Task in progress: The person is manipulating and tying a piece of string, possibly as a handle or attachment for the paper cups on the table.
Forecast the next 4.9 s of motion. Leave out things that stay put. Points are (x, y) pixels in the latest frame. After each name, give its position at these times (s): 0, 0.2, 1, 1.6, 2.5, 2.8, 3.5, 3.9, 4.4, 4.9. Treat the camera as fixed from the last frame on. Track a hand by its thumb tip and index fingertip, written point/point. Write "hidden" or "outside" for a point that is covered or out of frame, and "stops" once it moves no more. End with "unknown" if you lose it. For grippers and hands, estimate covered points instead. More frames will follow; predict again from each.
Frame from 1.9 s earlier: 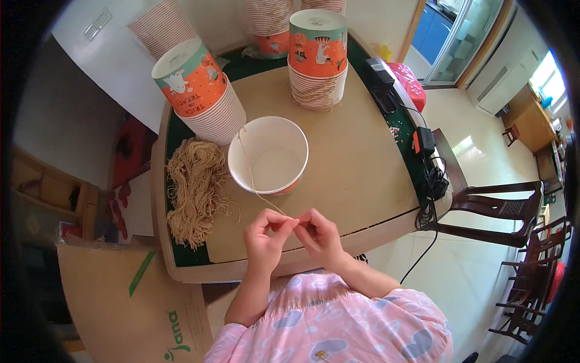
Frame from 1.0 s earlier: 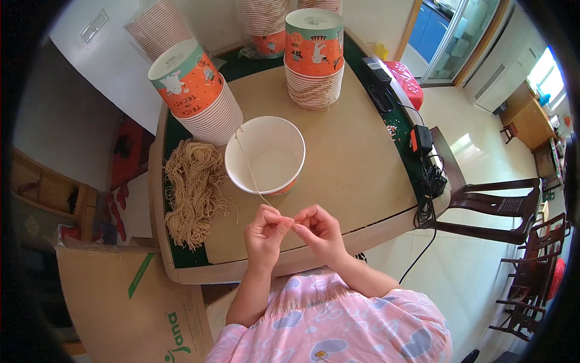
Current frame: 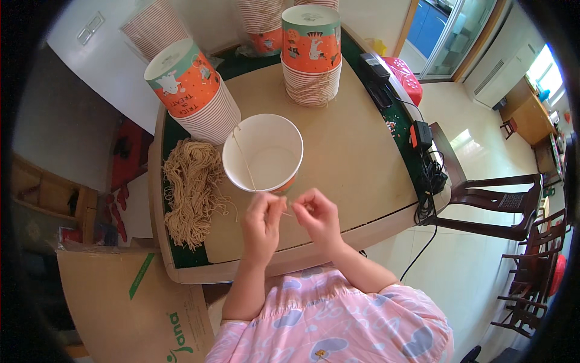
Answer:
orange and green paper bucket: (263, 154) (263, 154) (259, 161) (251, 166) (253, 165) (251, 166) (254, 167) stops
piece of tan string: (253, 182) (283, 203) (289, 190) (287, 181) (298, 167) (298, 171) (297, 163) (307, 165) (316, 171) (311, 174)
left hand: (281, 198)/(279, 207) (277, 174)/(282, 164) (287, 181)/(288, 181) (283, 183)/(282, 180) (297, 178)/(297, 172) (295, 174)/(291, 173) (300, 177)/(296, 174) (300, 178)/(296, 175) (305, 178)/(303, 175) (305, 176)/(303, 175)
right hand: (292, 206)/(294, 205) (295, 186)/(296, 186) (296, 181)/(296, 180) (291, 184)/(290, 163) (299, 166)/(301, 153) (308, 161)/(306, 153) (296, 158)/(296, 157) (320, 143)/(318, 144) (330, 150)/(333, 148) (318, 177)/(317, 172)

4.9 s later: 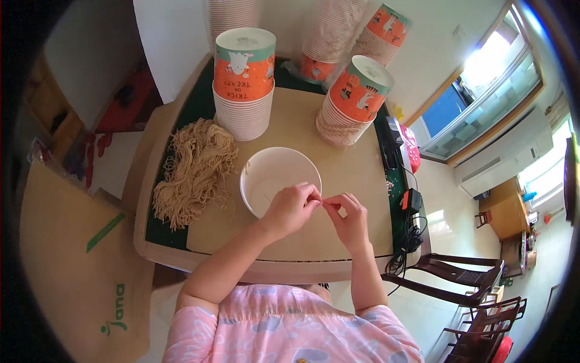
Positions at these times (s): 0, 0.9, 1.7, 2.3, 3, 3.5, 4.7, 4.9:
piece of tan string: (323, 201) (323, 210) (315, 215) (330, 215) (326, 213) (327, 210) (308, 199) (308, 201)
left hand: (317, 202)/(315, 200) (314, 208)/(312, 205) (314, 204)/(315, 201) (319, 214)/(318, 214) (317, 213)/(316, 211) (315, 203)/(316, 203) (309, 196)/(302, 210) (309, 198)/(298, 206)
right hand: (327, 206)/(328, 202) (329, 220)/(334, 207) (312, 222)/(316, 218) (341, 220)/(344, 217) (335, 218)/(338, 218) (340, 209)/(342, 213) (306, 204)/(310, 201) (307, 206)/(310, 203)

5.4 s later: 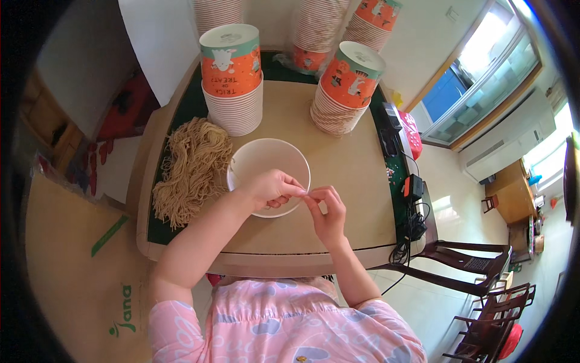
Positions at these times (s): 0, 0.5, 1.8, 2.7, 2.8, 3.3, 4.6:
orange and green paper bucket: (268, 172) (269, 177) (264, 178) (261, 179) (259, 179) (257, 178) (263, 179)
piece of tan string: (305, 194) (307, 198) (299, 199) (292, 197) (289, 198) (284, 196) (288, 202)
left hand: (304, 193)/(303, 197) (303, 207)/(302, 206) (294, 202)/(293, 200) (288, 199)/(287, 197) (284, 198)/(282, 197) (280, 195)/(279, 197) (285, 200)/(286, 196)
right hand: (303, 199)/(308, 197) (308, 194)/(306, 198) (302, 201)/(299, 201) (297, 203)/(297, 197) (293, 204)/(293, 196) (288, 201)/(290, 197) (293, 207)/(293, 203)

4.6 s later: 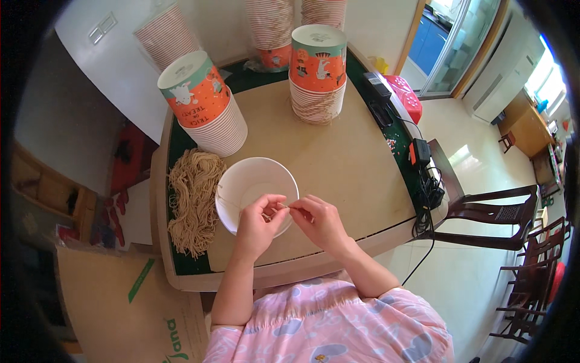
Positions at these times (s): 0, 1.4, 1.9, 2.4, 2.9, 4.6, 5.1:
orange and green paper bucket: (256, 192) (257, 195) (262, 192) (259, 192) (253, 195) (283, 228) (345, 10)
piece of tan string: (287, 208) (285, 209) (292, 205) (296, 203) (298, 205) (259, 206) hidden
left hand: (283, 206)/(284, 202) (281, 202)/(280, 206) (286, 206)/(284, 208) (291, 203)/(290, 208) (289, 200)/(291, 210) (266, 199)/(264, 196) (261, 197)/(259, 186)
right hand: (293, 211)/(292, 207) (295, 209)/(295, 210) (297, 207)/(297, 203) (301, 208)/(301, 203) (304, 209)/(305, 206) (301, 187)/(297, 185) outside

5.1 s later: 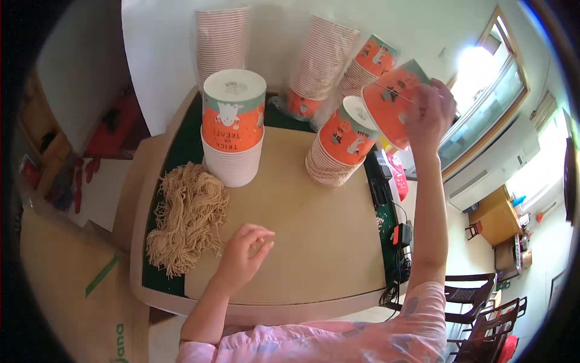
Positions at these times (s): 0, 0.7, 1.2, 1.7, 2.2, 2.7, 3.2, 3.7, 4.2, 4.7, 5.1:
orange and green paper bucket: (399, 103) (354, 127) stops
orange and green paper bucket: (233, 111) (233, 111) (233, 113) (233, 112) (236, 96) (255, 134) (286, 228) (282, 235) (282, 235) (282, 235) (274, 221)
piece of tan string: hidden hidden hidden hidden hidden hidden (217, 243) (246, 281) (252, 283) (287, 315) (287, 312)
left hand: (270, 246)/(270, 235) (240, 217)/(239, 209) (201, 140)/(199, 141) (200, 141)/(201, 142) (197, 125)/(197, 124) (202, 122)/(203, 117) (225, 257)/(220, 255) (257, 304)/(254, 302) (260, 310)/(259, 308) (275, 279)/(272, 276) (286, 251)/(289, 246)
right hand: (414, 100)/(419, 91) (314, 181)/(313, 172) (268, 140)/(266, 139) (264, 139)/(263, 143) (267, 126)/(265, 130) (276, 133)/(274, 124) (327, 236)/(321, 237) (308, 288)/(302, 287) (267, 316)/(262, 301) (315, 312)/(315, 312) (308, 260)/(309, 263)

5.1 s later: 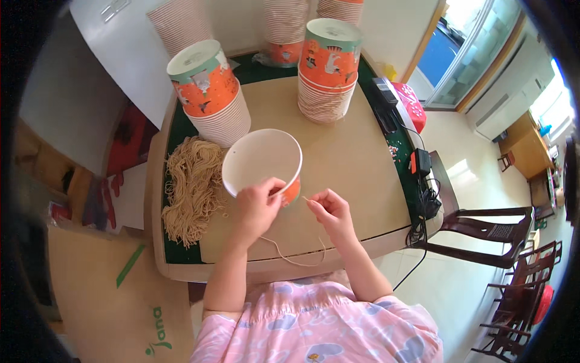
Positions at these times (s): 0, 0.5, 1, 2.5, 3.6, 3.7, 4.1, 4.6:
piece of tan string: (295, 262) (276, 246) (325, 194) (327, 193) (297, 191) stops
left hand: (281, 195)/(284, 189) (273, 205)/(277, 195) (284, 200)/(282, 194) (287, 192)/(286, 186) (286, 195)/(286, 187) (286, 195)/(286, 187) (286, 188)/(285, 179) (285, 184)/(288, 177)
right hand: (310, 202)/(312, 205) (311, 224)/(311, 224) (295, 214)/(298, 210) (293, 204)/(298, 200) (299, 197)/(304, 194) (298, 196)/(303, 193) (296, 194)/(300, 190) (298, 190)/(301, 190)

